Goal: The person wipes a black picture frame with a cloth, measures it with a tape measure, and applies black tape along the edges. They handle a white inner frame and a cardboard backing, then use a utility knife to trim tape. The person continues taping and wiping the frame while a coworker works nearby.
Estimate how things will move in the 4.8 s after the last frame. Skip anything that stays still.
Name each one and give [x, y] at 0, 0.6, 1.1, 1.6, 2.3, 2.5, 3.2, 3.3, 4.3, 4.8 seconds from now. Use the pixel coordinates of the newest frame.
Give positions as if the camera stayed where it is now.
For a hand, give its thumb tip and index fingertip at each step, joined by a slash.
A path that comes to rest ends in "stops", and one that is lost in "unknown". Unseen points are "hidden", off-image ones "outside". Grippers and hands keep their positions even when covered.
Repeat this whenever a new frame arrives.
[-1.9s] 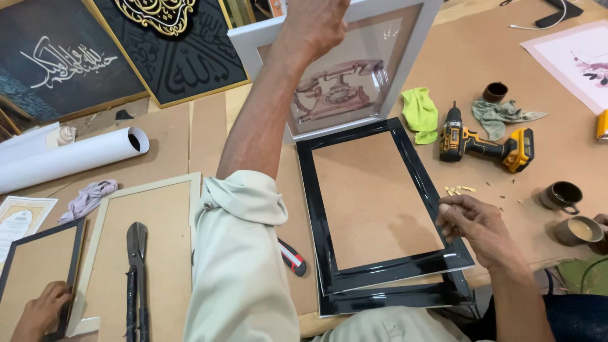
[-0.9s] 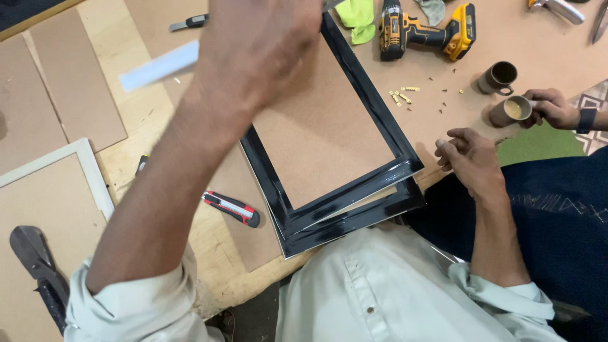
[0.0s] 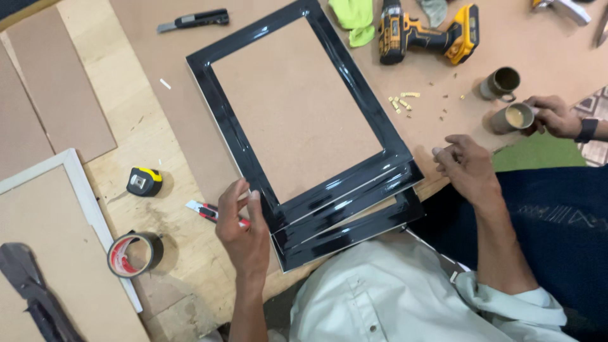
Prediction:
yellow and black cordless drill: [423, 36] [423, 20] [424, 9] [344, 133] [468, 172] [516, 168] [534, 239] [526, 237] [440, 247] [429, 244]
yellow and black tape measure: [144, 181] [144, 181] [144, 181] [180, 180] [228, 246] [219, 246] [238, 234] [242, 236] stops
left hand: [258, 194]/[248, 180] [176, 263]/[167, 259] [184, 204]/[150, 199] [197, 181]/[157, 158] [240, 239]/[240, 230] [232, 239]/[230, 240] [250, 233]/[248, 233] [250, 231]/[248, 230] [249, 233]/[248, 239] [249, 233]/[248, 238]

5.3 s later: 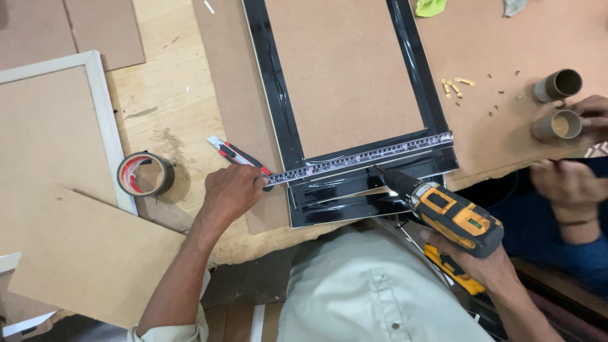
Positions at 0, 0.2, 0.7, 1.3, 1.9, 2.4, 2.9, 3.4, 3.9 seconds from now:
yellow and black cordless drill: [450, 223] [449, 223] [447, 217] [455, 165] [479, 154] [358, 141] [203, 102] [191, 84] [191, 84]
yellow and black tape measure: [255, 182] [255, 181] [255, 182] [256, 154] [210, 156] [212, 123] [170, 107] [123, 90] [123, 90]
beige frame with cardboard backing: [52, 143] [52, 143] [52, 143] [52, 143] [52, 143] [52, 143] [52, 143] [52, 143] outside
large black metal snips: [53, 228] [53, 228] [53, 228] [53, 228] [53, 228] [53, 228] [53, 228] [53, 228] outside
left hand: [261, 179]/[259, 185] [261, 179]/[258, 185] [262, 179]/[259, 184] [264, 147]/[260, 156] [207, 135]/[207, 142] [204, 91]/[170, 108] [148, 56]/[123, 73] [3, 119]/outside outside
right hand: [423, 237]/[431, 223] [423, 237]/[431, 221] [422, 232]/[429, 220] [446, 189]/[448, 163] [475, 184]/[477, 166] [366, 155]/[349, 116] [209, 115]/[199, 91] [161, 168]/[143, 143] [81, 164]/[84, 131]

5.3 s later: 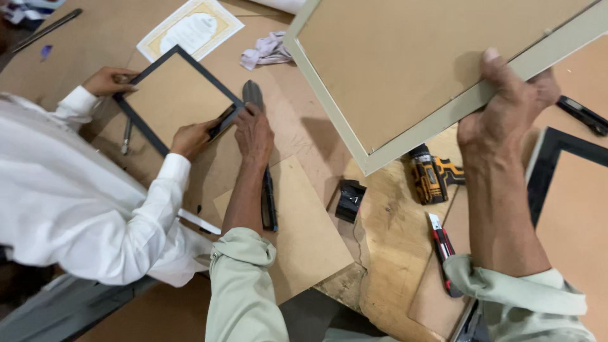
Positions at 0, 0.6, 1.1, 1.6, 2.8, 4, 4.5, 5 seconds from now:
beige frame with cardboard backing: [427, 52] outside outside [596, 332] stops
roll of black tape: [350, 200] [350, 200] [350, 200] [346, 205] outside outside outside outside
left hand: [262, 125]/[244, 102] [519, 256]/[514, 241] [536, 296]/[510, 275] [357, 223]/[309, 198] outside outside outside outside
right hand: [486, 59]/[506, 42] outside outside unknown

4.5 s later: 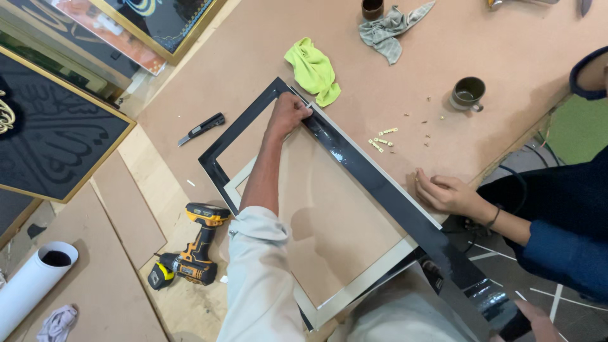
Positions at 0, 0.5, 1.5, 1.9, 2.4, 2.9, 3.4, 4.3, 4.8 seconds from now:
roll of black tape: [503, 318] [503, 306] [492, 304] [489, 299] [459, 274] [452, 261] [458, 254] [482, 283] hidden
left hand: [315, 109]/[305, 112] [314, 108]/[306, 110] [316, 109]/[310, 110] [315, 110]/[310, 111] [318, 110]/[292, 101] [343, 164]/[341, 126] [320, 113]/[310, 87] [461, 315]/[444, 277] [470, 283]/[453, 266]
right hand: [433, 169]/[418, 165] [429, 169]/[419, 164] [485, 334]/[508, 299] [480, 328]/[497, 294] [462, 302]/[467, 249] [465, 287]/[442, 233] [470, 277]/[445, 222] [487, 304]/[501, 240] [383, 326]/[364, 289]

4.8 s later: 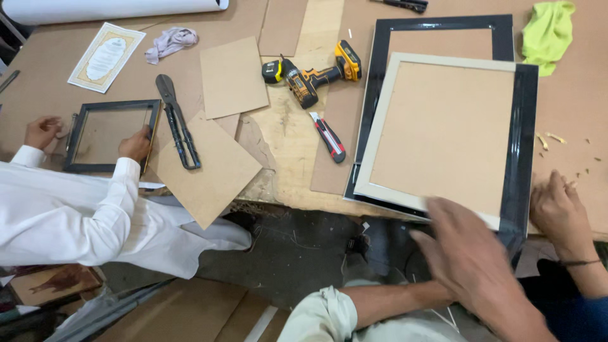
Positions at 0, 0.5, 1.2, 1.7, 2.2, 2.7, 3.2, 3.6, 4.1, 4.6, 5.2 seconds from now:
roll of black tape: hidden hidden [499, 315] [501, 316] [498, 320] [435, 195] [389, 224] [369, 228] [344, 288] [350, 273] [348, 259]
red and black utility knife: [329, 138] [318, 137] [526, 250] [512, 246] [571, 164] [587, 117] stops
left hand: [496, 291]/[485, 275] [470, 277]/[459, 262] [508, 303]/[490, 302] [511, 307]/[481, 305] [494, 301]/[494, 303] [429, 203]/[431, 183] [392, 185]/[397, 180] [381, 173]/[377, 172] [421, 74]/[416, 65] [416, 71]/[412, 66] [416, 70]/[413, 65]
right hand: [424, 239]/[438, 206] [332, 158]/[327, 141] [567, 260]/[555, 250] [553, 253]/[563, 246] [570, 181]/[580, 178] [447, 239]/[499, 178] [371, 233]/[403, 215] [351, 234]/[384, 223] [342, 301]/[369, 307] [338, 294]/[365, 303] [338, 282]/[371, 287]

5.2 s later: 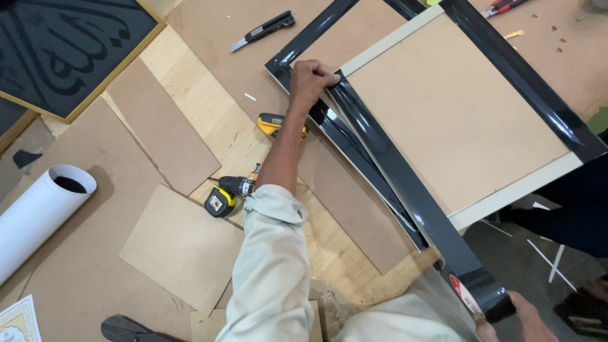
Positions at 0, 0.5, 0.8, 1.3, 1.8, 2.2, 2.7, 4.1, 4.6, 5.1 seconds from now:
roll of black tape: [483, 296] [476, 297] [472, 294] [454, 271] [458, 271] [452, 265] [452, 264] [471, 276] [463, 267] [503, 287]
red and black utility knife: [503, 6] [503, 6] [503, 6] [503, 6] [503, 6] [503, 6] [503, 6] [503, 6] outside hidden
left hand: [342, 76]/[335, 75] [344, 76]/[336, 75] [345, 77]/[338, 75] [333, 77]/[291, 32] [372, 138]/[363, 100] [381, 134]/[368, 96] [368, 103]/[347, 73] [462, 259]/[460, 253] [459, 256]/[456, 246] [491, 277]/[484, 272]
right hand: [474, 311]/[498, 282] [478, 327]/[497, 298] [472, 324]/[493, 292] [464, 295]/[453, 239] [464, 285]/[458, 232] [460, 284]/[452, 229] [462, 283]/[450, 224] [541, 172]/[558, 142] outside unknown

